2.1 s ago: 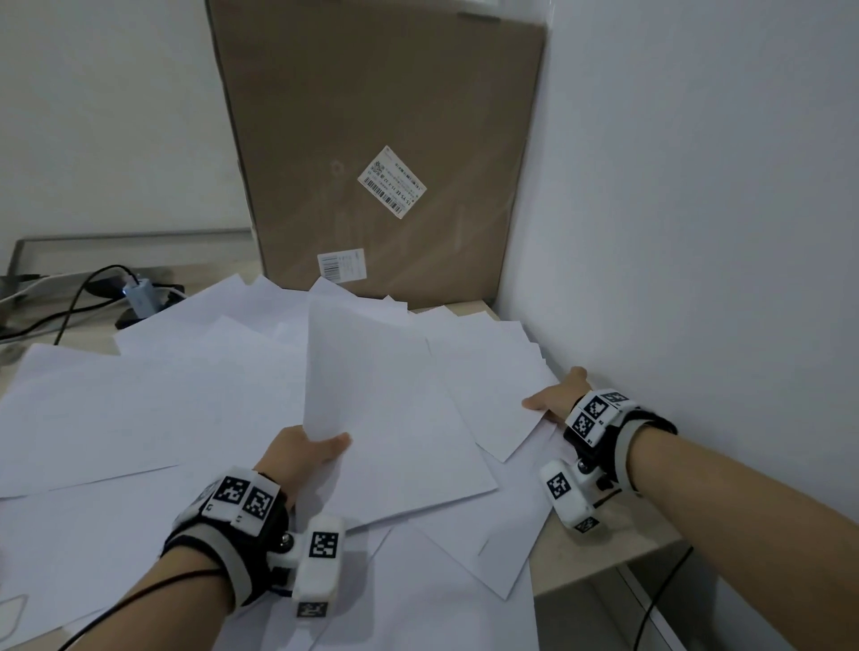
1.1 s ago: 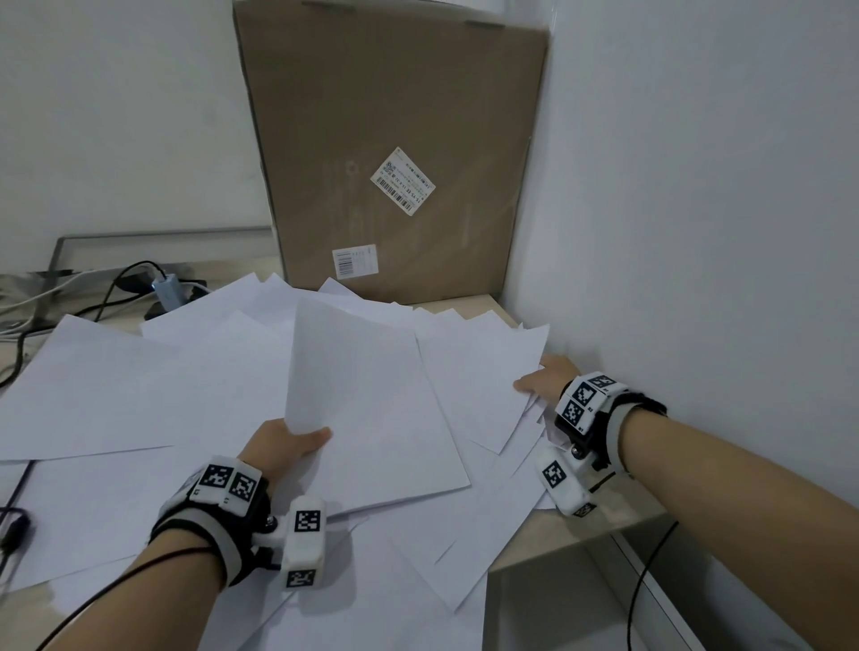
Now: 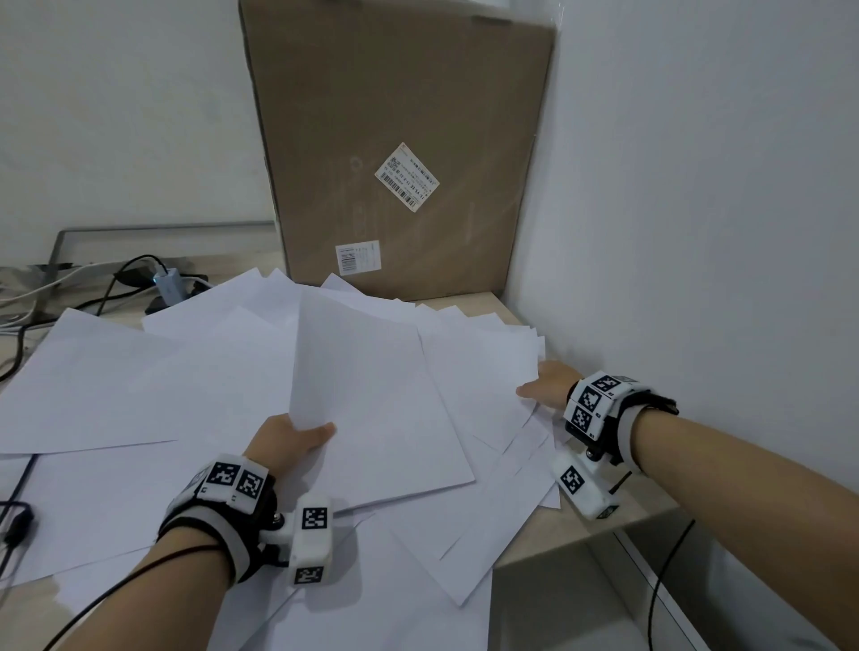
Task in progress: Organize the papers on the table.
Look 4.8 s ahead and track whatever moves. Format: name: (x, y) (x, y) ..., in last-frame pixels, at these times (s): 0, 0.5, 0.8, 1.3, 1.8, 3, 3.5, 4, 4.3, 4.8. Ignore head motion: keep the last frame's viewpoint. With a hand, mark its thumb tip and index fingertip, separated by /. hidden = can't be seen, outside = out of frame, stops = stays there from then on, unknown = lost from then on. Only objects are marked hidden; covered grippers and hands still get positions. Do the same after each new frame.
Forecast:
stack of white paper: (374, 405) (375, 404) (371, 401) (349, 392) (362, 410) (334, 363) (368, 358) (411, 373) (393, 318) (411, 325)
fanned bunch of white sheets: (483, 376) (482, 374) (486, 350) (571, 274) (578, 240) (510, 326) (515, 321) (500, 329) (479, 308) (485, 318)
left hand: (333, 428)/(321, 440) (333, 427)/(320, 438) (331, 426)/(316, 436) (322, 420)/(311, 437) (333, 444)/(322, 453) (297, 416)/(304, 420) (326, 404)/(330, 403) (375, 406)/(379, 406) (349, 381)/(353, 371) (377, 358)/(369, 326)
right hand: (520, 390)/(529, 382) (527, 379)/(542, 372) (541, 355)/(551, 358) (655, 316)/(650, 321) (641, 300)/(666, 292) (572, 387)/(566, 359) (551, 383)/(545, 358) (508, 405)/(497, 395) (530, 362)/(518, 350) (492, 334)/(485, 310)

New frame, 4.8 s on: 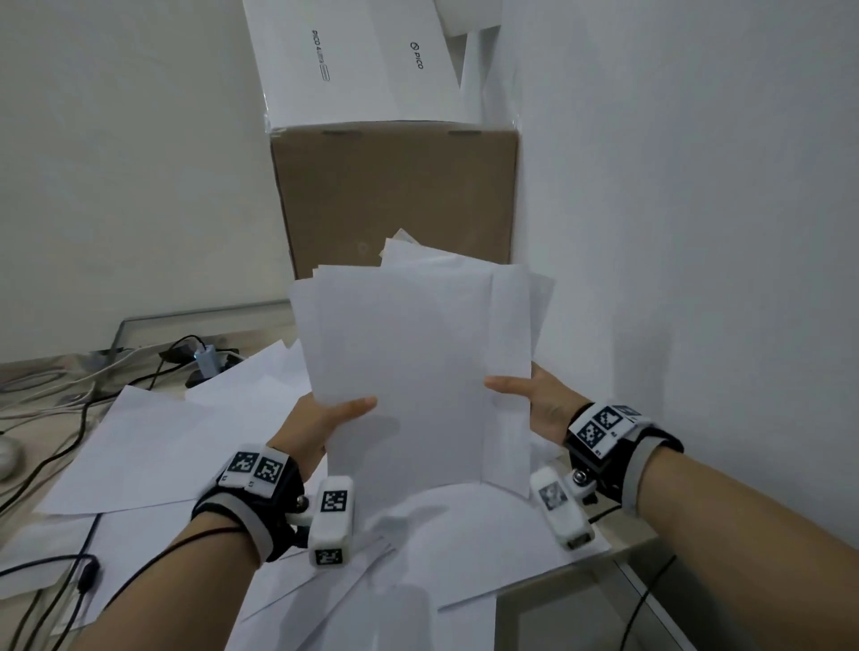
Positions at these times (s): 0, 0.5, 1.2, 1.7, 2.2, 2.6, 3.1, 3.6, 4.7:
stack of white paper: (409, 378) (398, 387) (390, 370) (391, 357) (489, 481) (497, 484) (498, 439) (471, 394) (404, 429)
left hand: (382, 406)/(377, 382) (347, 348)/(348, 326) (351, 366)/(348, 356) (368, 403)/(363, 401) (435, 488)/(430, 483) (435, 492)/(428, 492) (433, 463)/(443, 440) (439, 369)/(430, 340) (365, 465)/(362, 471)
right hand: (475, 381)/(473, 362) (459, 338)/(458, 329) (427, 356)/(428, 348) (453, 415)/(452, 405) (546, 492)/(556, 483) (565, 509)/(574, 488) (538, 477)/(544, 464) (519, 381)/(517, 364) (549, 449)/(555, 455)

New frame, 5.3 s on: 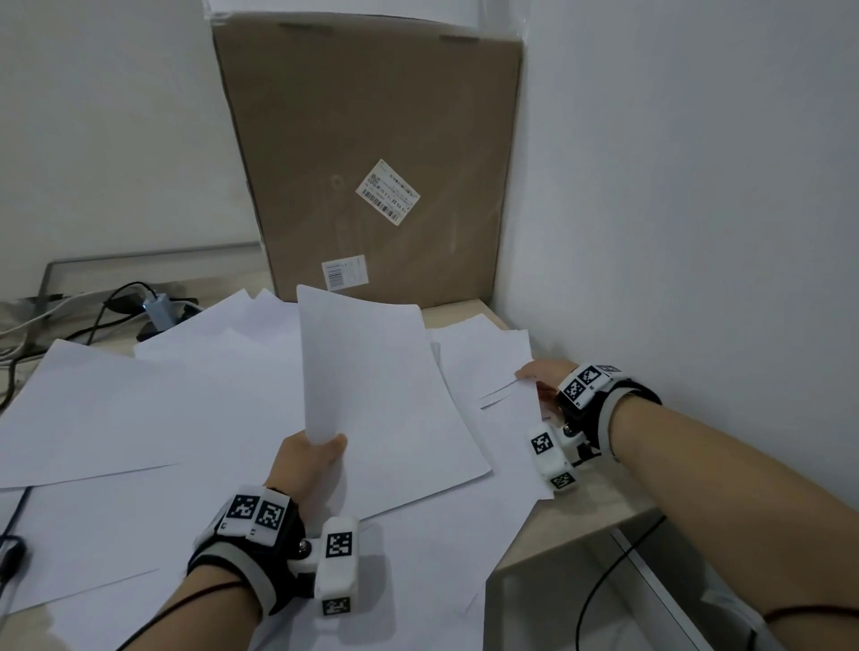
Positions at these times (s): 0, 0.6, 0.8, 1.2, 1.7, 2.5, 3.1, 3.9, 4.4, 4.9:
stack of white paper: (383, 405) (384, 406) (384, 407) (383, 407) (380, 419) (379, 436) (370, 439) (367, 425) (374, 433) (368, 438)
fanned bunch of white sheets: (483, 369) (473, 356) (478, 340) (546, 297) (532, 276) (461, 422) (455, 381) (448, 407) (463, 417) (451, 404)
left hand: (349, 437)/(337, 454) (342, 439)/(338, 453) (341, 440)/(337, 453) (345, 439)/(335, 454) (333, 441)/(337, 450) (347, 450)/(330, 467) (347, 447)/(325, 469) (332, 464)/(330, 473) (331, 452)/(334, 484) (325, 438)/(328, 472)
right hand: (516, 376)/(531, 384) (492, 376)/(505, 369) (513, 376)/(535, 362) (614, 326)/(616, 316) (599, 311)/(599, 311) (507, 427)/(504, 426) (503, 314)/(480, 304) (519, 405)/(529, 395) (549, 409)/(560, 412) (489, 445)/(490, 438)

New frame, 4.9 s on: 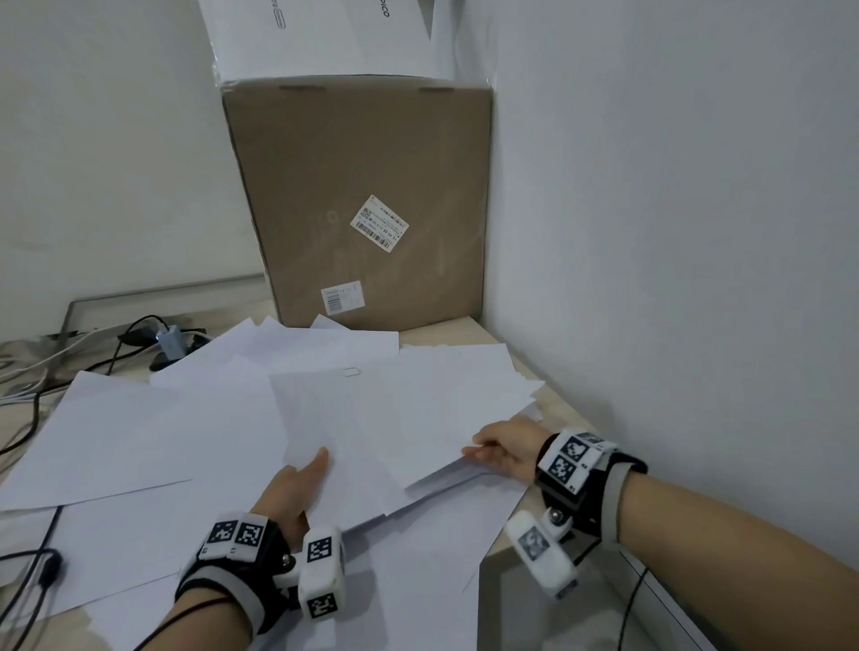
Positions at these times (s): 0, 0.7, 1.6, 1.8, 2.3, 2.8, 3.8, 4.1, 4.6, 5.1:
stack of white paper: (369, 446) (393, 430) (391, 452) (392, 451) (391, 453) (392, 450) (389, 333) (385, 357) (385, 356) (388, 365)
fanned bunch of white sheets: (443, 409) (433, 408) (444, 403) (441, 386) (461, 309) (431, 409) hidden hidden hidden hidden
left hand: (330, 447)/(334, 479) (346, 465)/(345, 477) (350, 455)/(354, 470) (352, 451)/(354, 469) (356, 474)/(348, 475) (317, 430)/(346, 459) (350, 390)/(348, 377) (342, 353)/(342, 336) (334, 323)/(335, 307) (340, 295)/(335, 273)
right hand: (480, 446)/(481, 440) (497, 397)/(512, 410) (512, 360)/(525, 375) (509, 343)/(519, 366) (537, 277)/(532, 305) (424, 435)/(439, 453) (449, 349)/(449, 341) (446, 342)/(443, 335) (459, 297)/(440, 315) (459, 287)/(459, 292)

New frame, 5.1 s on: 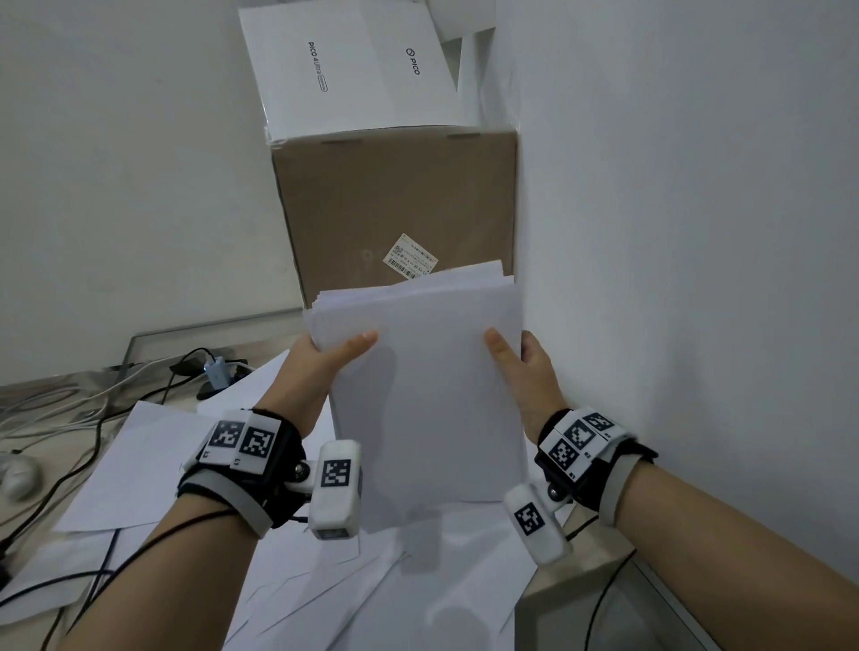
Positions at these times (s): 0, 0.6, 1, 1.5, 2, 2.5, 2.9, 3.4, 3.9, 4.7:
stack of white paper: (421, 400) (427, 433) (427, 352) (434, 374) (423, 436) (421, 447) (424, 447) (423, 449) (427, 469) (416, 495)
fanned bunch of white sheets: hidden hidden hidden hidden (519, 421) (510, 411) (509, 398) (538, 353) (479, 325) (462, 480)
left hand: (377, 335)/(372, 314) (391, 386)/(384, 375) (380, 328)/(376, 325) (400, 403)/(402, 401) (390, 464)/(391, 471) (391, 467)/(387, 481) (392, 469)/(387, 483) (385, 474)/(384, 483) (387, 474)/(401, 483) (395, 519)/(395, 516)
right hand: (489, 325)/(489, 329) (460, 391)/(466, 376) (481, 296)/(478, 286) (490, 405)/(482, 393) (564, 428)/(563, 431) (525, 408)/(532, 409) (538, 395)/(552, 403) (617, 327)/(617, 341) (538, 314)/(520, 308) (476, 570)/(451, 534)

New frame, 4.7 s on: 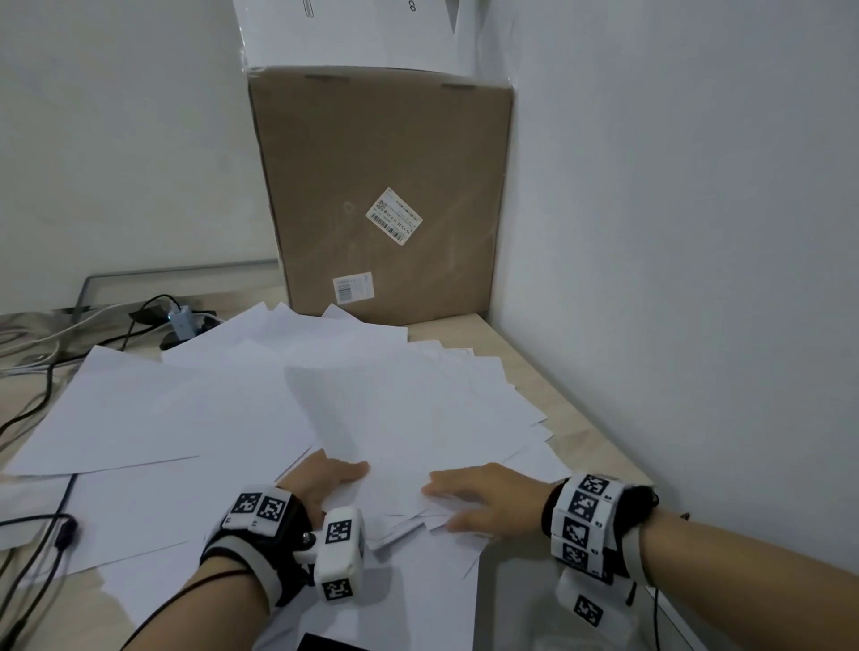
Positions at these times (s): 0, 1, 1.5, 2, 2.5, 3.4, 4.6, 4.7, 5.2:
stack of white paper: (389, 450) (383, 446) (376, 451) (408, 447) (407, 444) (401, 300) (392, 327) (394, 311) (400, 327)
fanned bunch of white sheets: (436, 436) (522, 334) (460, 352) (428, 440) (424, 442) hidden hidden hidden hidden
left hand: (367, 472)/(367, 470) (351, 457)/(363, 459) (345, 439)/(358, 457) (366, 430)/(372, 447) (359, 449)/(366, 446) (366, 313)/(357, 289) (361, 286)/(344, 270) (359, 277)/(346, 260) (374, 315)/(362, 302)
right hand: (446, 520)/(422, 487) (589, 355)/(584, 372) (525, 350)/(512, 356) (481, 435)/(493, 408) (471, 433)/(478, 426) (448, 302)/(446, 288) (440, 317)/(439, 300) (444, 305)/(442, 290) (453, 233)/(476, 238)

